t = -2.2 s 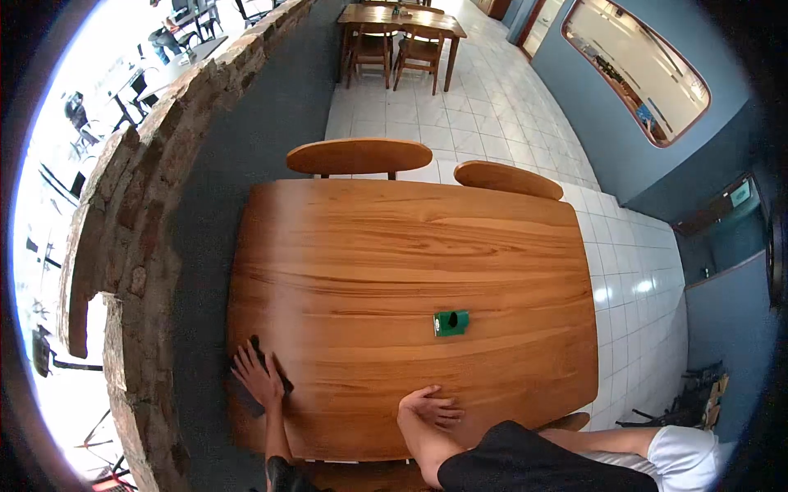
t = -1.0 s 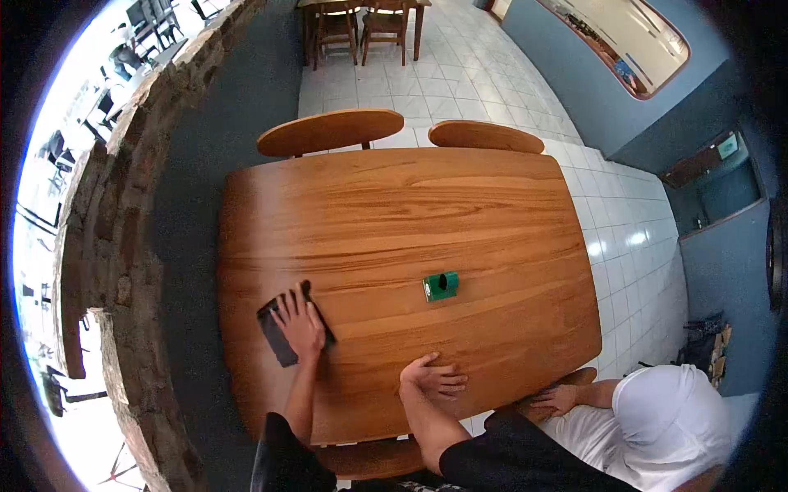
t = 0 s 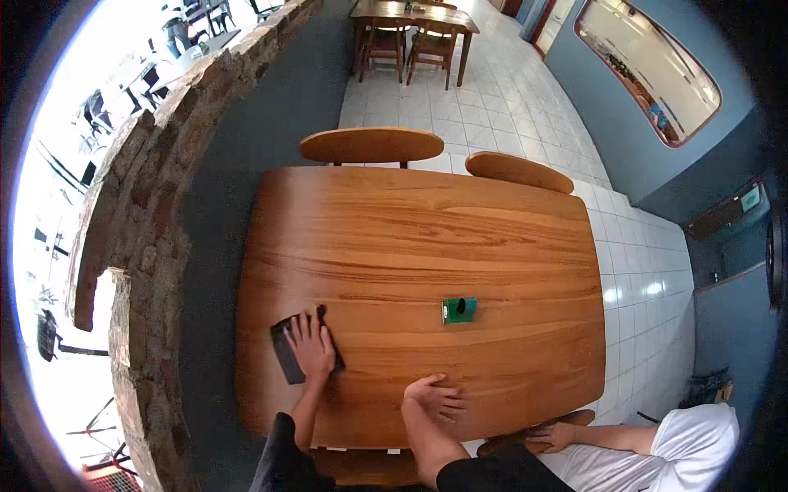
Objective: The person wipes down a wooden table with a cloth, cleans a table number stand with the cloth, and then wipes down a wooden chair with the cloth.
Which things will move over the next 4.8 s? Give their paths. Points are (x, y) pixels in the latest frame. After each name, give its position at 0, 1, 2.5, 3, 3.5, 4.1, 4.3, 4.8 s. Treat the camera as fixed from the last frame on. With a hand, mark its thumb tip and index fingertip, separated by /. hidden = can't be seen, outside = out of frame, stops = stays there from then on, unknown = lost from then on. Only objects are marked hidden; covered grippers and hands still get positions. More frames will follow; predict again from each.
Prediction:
dark grey folded cloth: (305, 346) (342, 373) (376, 265) (366, 192) (330, 193) (344, 232) (336, 277) (333, 403)
left hand: (325, 328)/(315, 308) (334, 359)/(325, 342) (371, 272)/(368, 250) (360, 199)/(357, 183) (324, 198)/(317, 184) (343, 246)/(335, 226) (333, 291)/(326, 269) (334, 416)/(320, 396)

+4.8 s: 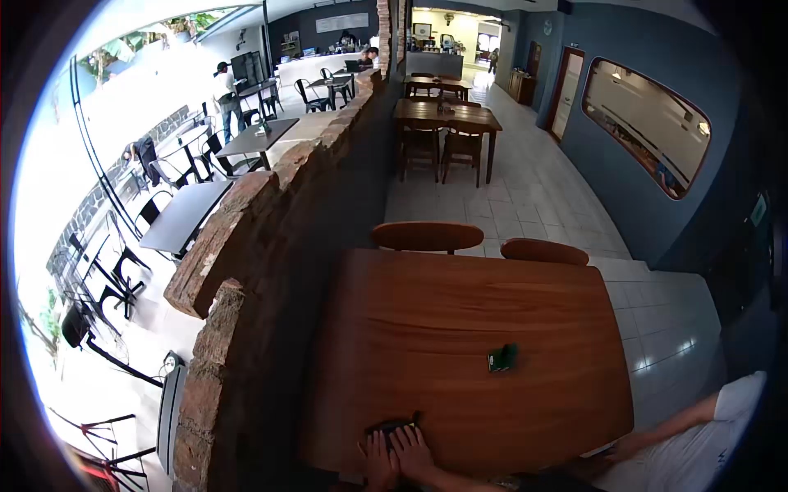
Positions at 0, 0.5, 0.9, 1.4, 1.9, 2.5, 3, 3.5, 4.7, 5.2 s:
dark grey folded cloth: (392, 437) (456, 322) (414, 266) (368, 268) (395, 320) (364, 348) (352, 394) (355, 314) (392, 284) (395, 354)
left hand: (392, 447)/(380, 431) (355, 403)/(330, 405) (357, 407)/(331, 407) unknown
right hand: (394, 450)/(392, 430) (454, 322)/(469, 311) (410, 263)/(423, 255) (358, 269)/(362, 256) (393, 323)/(388, 308) (355, 349)/(360, 331) (429, 391)/(441, 376) (438, 394)/(452, 380) stops

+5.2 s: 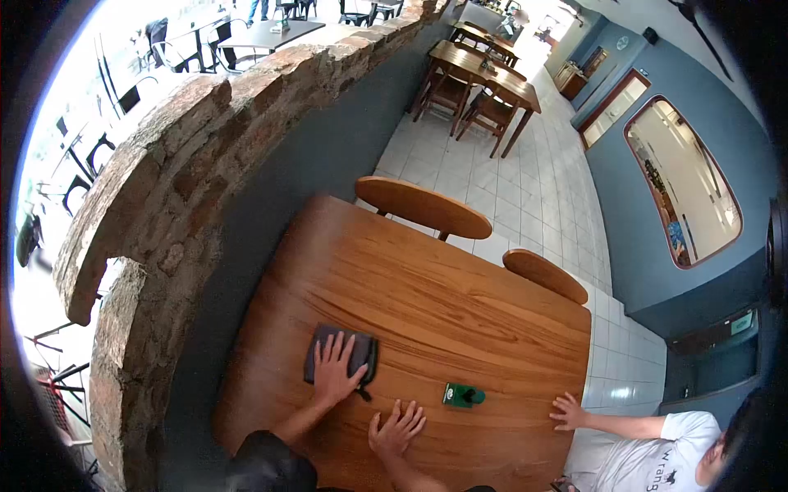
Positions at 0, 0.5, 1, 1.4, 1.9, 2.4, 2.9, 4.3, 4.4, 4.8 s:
dark grey folded cloth: (341, 357) (327, 265) (406, 293) (299, 372) (278, 363) (311, 254) (315, 250) (319, 249) (320, 230) (416, 244)
left hand: (365, 364)/(353, 334) (349, 261)/(327, 242) (428, 305)/(418, 278) (321, 371)/(296, 353) (291, 354)/(265, 341) (328, 242)/(306, 228) (331, 241)/(310, 227) (334, 244)/(317, 224) (340, 224)/(321, 208) (434, 245)/(422, 224)

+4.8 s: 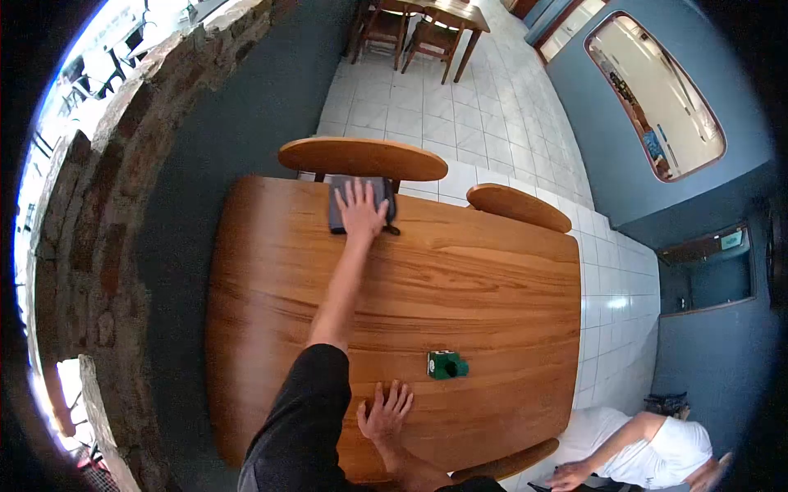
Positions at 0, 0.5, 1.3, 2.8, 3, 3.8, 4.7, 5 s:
dark grey folded cloth: (362, 204) (287, 197) (235, 379) (398, 436) (397, 435) (497, 427) (529, 393) (484, 417)
left hand: (383, 201)/(364, 180) (307, 190)/(290, 173) (246, 375)/(223, 357) (425, 427)/(391, 419) (421, 423)/(389, 418) (515, 417)/(498, 411) (537, 378)/(523, 380) (490, 393)/(473, 410)
right hand: (363, 402)/(380, 384) (365, 402)/(382, 385) (364, 401)/(382, 382) (542, 439)/(546, 429) (537, 436)/(541, 425) (552, 388)/(567, 376) (547, 393)/(562, 379) (561, 404)/(560, 384)

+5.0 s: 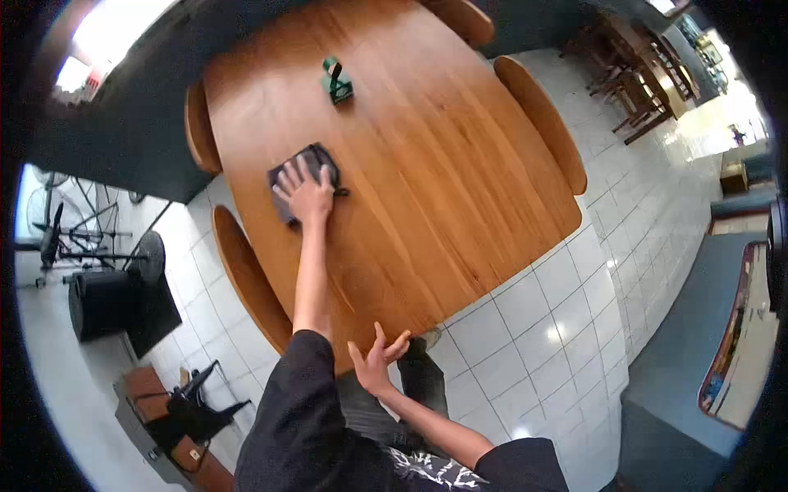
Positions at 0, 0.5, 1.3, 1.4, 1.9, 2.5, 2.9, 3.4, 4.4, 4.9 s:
dark grey folded cloth: (303, 183) (404, 283) (329, 277) (318, 310) (385, 280) (480, 271) (515, 215) (518, 216) (313, 275) (223, 340)
wooden chair with oval backrest: (250, 283) (250, 283) (261, 282) (259, 282) (255, 284) (255, 288) (257, 284) (245, 292) (212, 321) (213, 318)
left hand: (334, 174)/(306, 159) (344, 274)/(338, 259) (263, 286)/(260, 284) (261, 287)/(257, 284) (255, 286)/(253, 283) (251, 288)/(245, 297) (253, 288)/(259, 311) (241, 293)/(248, 314) (196, 330)/(220, 345) (199, 340)/(214, 335)
right hand: (364, 342)/(397, 329) (392, 299)/(397, 267) (306, 290)/(311, 264) (298, 324)/(299, 299) (353, 275)/(369, 251) (457, 269)/(471, 244) (498, 204)/(515, 185) (504, 205)/(518, 186) (302, 268)/(307, 253) (210, 343)/(211, 323)

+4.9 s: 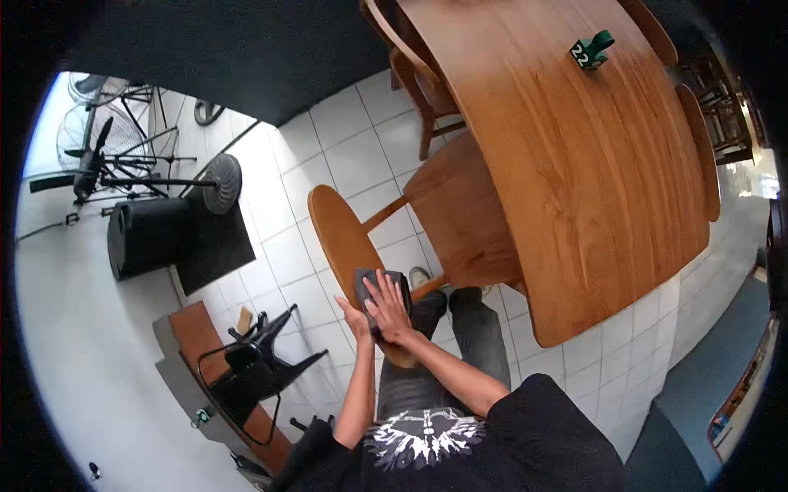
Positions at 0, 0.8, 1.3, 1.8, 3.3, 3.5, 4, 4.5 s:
dark grey folded cloth: (383, 301) (377, 330) (476, 282) (475, 169) (419, 186) (438, 251) (422, 174) (342, 235)
wooden chair with oval backrest: (353, 268) (332, 275) (326, 292) (322, 294) (326, 291) (326, 293) (326, 287) (323, 287)
left hand: (337, 298)/(350, 290) (301, 264)/(316, 261) (298, 266)/(301, 269) (296, 274)/(296, 277) (299, 274)/(302, 274) (298, 278)/(301, 278) (300, 272)/(306, 272) (290, 277)/(303, 273)
right hand: (362, 304)/(364, 277) (362, 333)/(372, 312) (454, 287)/(463, 278) (456, 172)/(469, 154) (405, 209)/(406, 183) (427, 269)/(425, 246) (409, 196)/(406, 177) (330, 226)/(334, 226)

